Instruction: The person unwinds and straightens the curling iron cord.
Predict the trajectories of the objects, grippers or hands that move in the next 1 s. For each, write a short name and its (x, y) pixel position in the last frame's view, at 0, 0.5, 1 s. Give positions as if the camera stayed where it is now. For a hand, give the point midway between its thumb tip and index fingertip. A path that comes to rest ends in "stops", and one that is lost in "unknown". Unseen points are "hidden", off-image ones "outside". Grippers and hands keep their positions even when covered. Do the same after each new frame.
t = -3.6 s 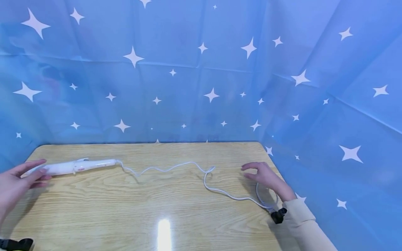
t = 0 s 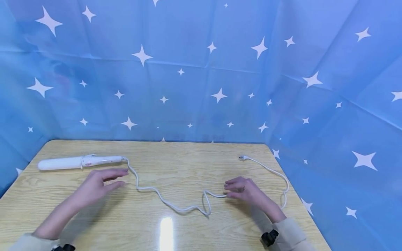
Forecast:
left hand: (131, 179) (152, 192) (149, 199)

